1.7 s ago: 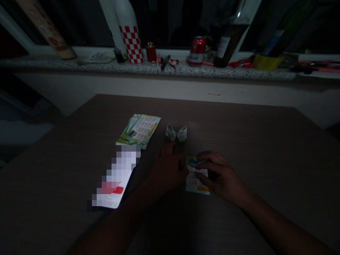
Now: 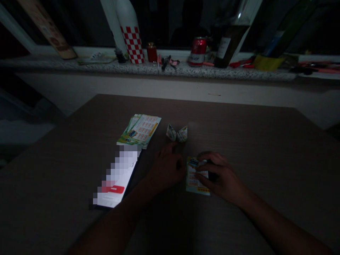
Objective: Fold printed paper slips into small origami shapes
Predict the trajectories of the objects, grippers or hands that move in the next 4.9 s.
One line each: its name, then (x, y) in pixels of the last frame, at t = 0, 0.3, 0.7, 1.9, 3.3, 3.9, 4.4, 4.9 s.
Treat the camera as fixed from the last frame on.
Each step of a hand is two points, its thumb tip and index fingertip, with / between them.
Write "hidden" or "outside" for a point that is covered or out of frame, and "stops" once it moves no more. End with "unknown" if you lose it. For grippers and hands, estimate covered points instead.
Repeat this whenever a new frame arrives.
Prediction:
left hand: (183, 167)/(182, 167) (183, 167)/(182, 167) (184, 167)/(182, 167) (184, 170)/(183, 169) (187, 169)/(182, 168) (190, 169)/(192, 168) (194, 177)/(201, 180) (194, 176)/(201, 179)
right hand: (199, 175)/(196, 172) (199, 174)/(195, 172) (199, 175)/(196, 172) (198, 175)/(195, 172) (205, 174)/(203, 176) (207, 173)/(205, 175) (209, 165)/(208, 168) (207, 161)/(206, 161)

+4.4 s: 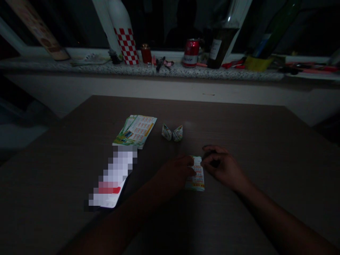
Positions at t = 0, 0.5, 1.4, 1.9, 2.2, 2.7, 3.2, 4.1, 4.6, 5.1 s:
printed paper slip: (195, 174) (196, 174) (197, 174) (195, 172) (196, 163) (196, 163) (199, 167) (201, 162) (202, 165) (201, 162)
left hand: (189, 175)/(196, 177) (189, 174)/(196, 177) (191, 178)/(196, 178) (188, 169)/(189, 159) (191, 164)/(185, 160) (197, 167)/(197, 169) (194, 165)/(196, 167) (188, 160)/(188, 154) (197, 172)/(197, 177) (190, 170)/(189, 176)
right hand: (204, 163)/(203, 166) (202, 159)/(201, 159) (206, 187)/(200, 158) (204, 173)/(200, 153) (208, 166)/(208, 166) (204, 173)/(205, 173) (205, 176)/(205, 178) (213, 169)/(213, 172) (211, 167)/(212, 172) (222, 156)/(226, 159)

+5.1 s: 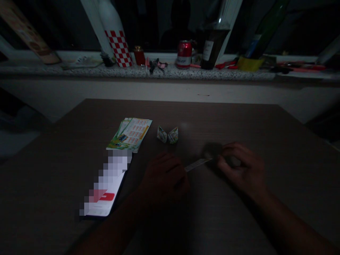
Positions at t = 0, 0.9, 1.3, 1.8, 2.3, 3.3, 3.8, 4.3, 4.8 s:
printed paper slip: (197, 164) (195, 163) (195, 167) (190, 164) (192, 160) (192, 192) (197, 184) (198, 177) (199, 176)
left hand: (185, 173)/(185, 180) (191, 172)/(192, 163) (194, 171)/(191, 174) (179, 159)/(178, 164) (177, 163)/(178, 168) (194, 168)/(192, 173) (198, 178)/(196, 177) (195, 173)/(195, 173) (195, 172)/(196, 174)
right hand: (218, 157)/(221, 161) (202, 170)/(196, 166) (199, 176)/(192, 169) (203, 174)/(195, 167) (211, 162)/(202, 157) (204, 198)/(198, 193) (200, 184)/(205, 190) (203, 174)/(202, 168) (204, 174)/(202, 170)

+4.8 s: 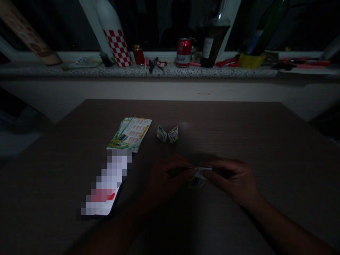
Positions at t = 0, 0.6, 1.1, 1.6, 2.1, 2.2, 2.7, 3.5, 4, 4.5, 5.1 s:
printed paper slip: (199, 176) (198, 173) (196, 175) (196, 173) (192, 167) (193, 167) (191, 162) (195, 160) (199, 161) (194, 159) (192, 163)
left hand: (195, 171)/(195, 173) (194, 171)/(197, 172) (191, 169)/(194, 171) (190, 165)/(190, 168) (185, 160)/(185, 161) (185, 159)/(185, 160) (182, 156)/(182, 158) (186, 165)/(187, 164) (192, 176)/(194, 174) (191, 166)/(189, 158) (188, 168)/(186, 158)
right hand: (204, 173)/(202, 169) (205, 174)/(203, 174) (204, 174)/(201, 172) (203, 171)/(201, 175) (202, 171)/(199, 172) (201, 171)/(199, 173) (200, 169)/(198, 171) (207, 160)/(203, 160) (208, 162)/(205, 157) (205, 168)/(205, 160) (209, 169)/(206, 169)

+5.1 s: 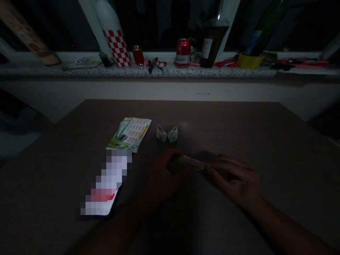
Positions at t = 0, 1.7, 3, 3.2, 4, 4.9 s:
printed paper slip: (191, 163) (196, 175) (197, 158) (198, 170) stops
left hand: (187, 168)/(185, 158) (190, 173)/(192, 173) (189, 169)/(191, 171) (191, 174)/(191, 174) (192, 176)/(191, 179) (186, 178)/(185, 184)
right hand: (209, 169)/(205, 169) (203, 181)/(201, 185) (199, 179)/(196, 175) (205, 171)/(204, 162) (203, 176)/(204, 177) (217, 166)/(221, 170)

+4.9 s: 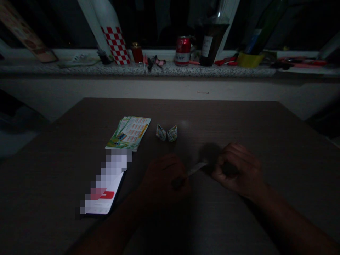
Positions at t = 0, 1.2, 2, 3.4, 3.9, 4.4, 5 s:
printed paper slip: (195, 169) (199, 172) (200, 171) (197, 173) (193, 178) (194, 177) (195, 175)
left hand: (186, 177)/(185, 183) (189, 166)/(190, 161) (194, 183)/(195, 156) (178, 181)/(194, 180) (181, 187)/(193, 188) (185, 187)/(192, 188) (188, 173)/(185, 175)
right hand: (217, 164)/(221, 169) (206, 167)/(206, 168) (204, 162)/(203, 164) (204, 166)/(198, 166) (199, 176)/(194, 176) (199, 183)/(191, 176) (200, 183)/(191, 175)

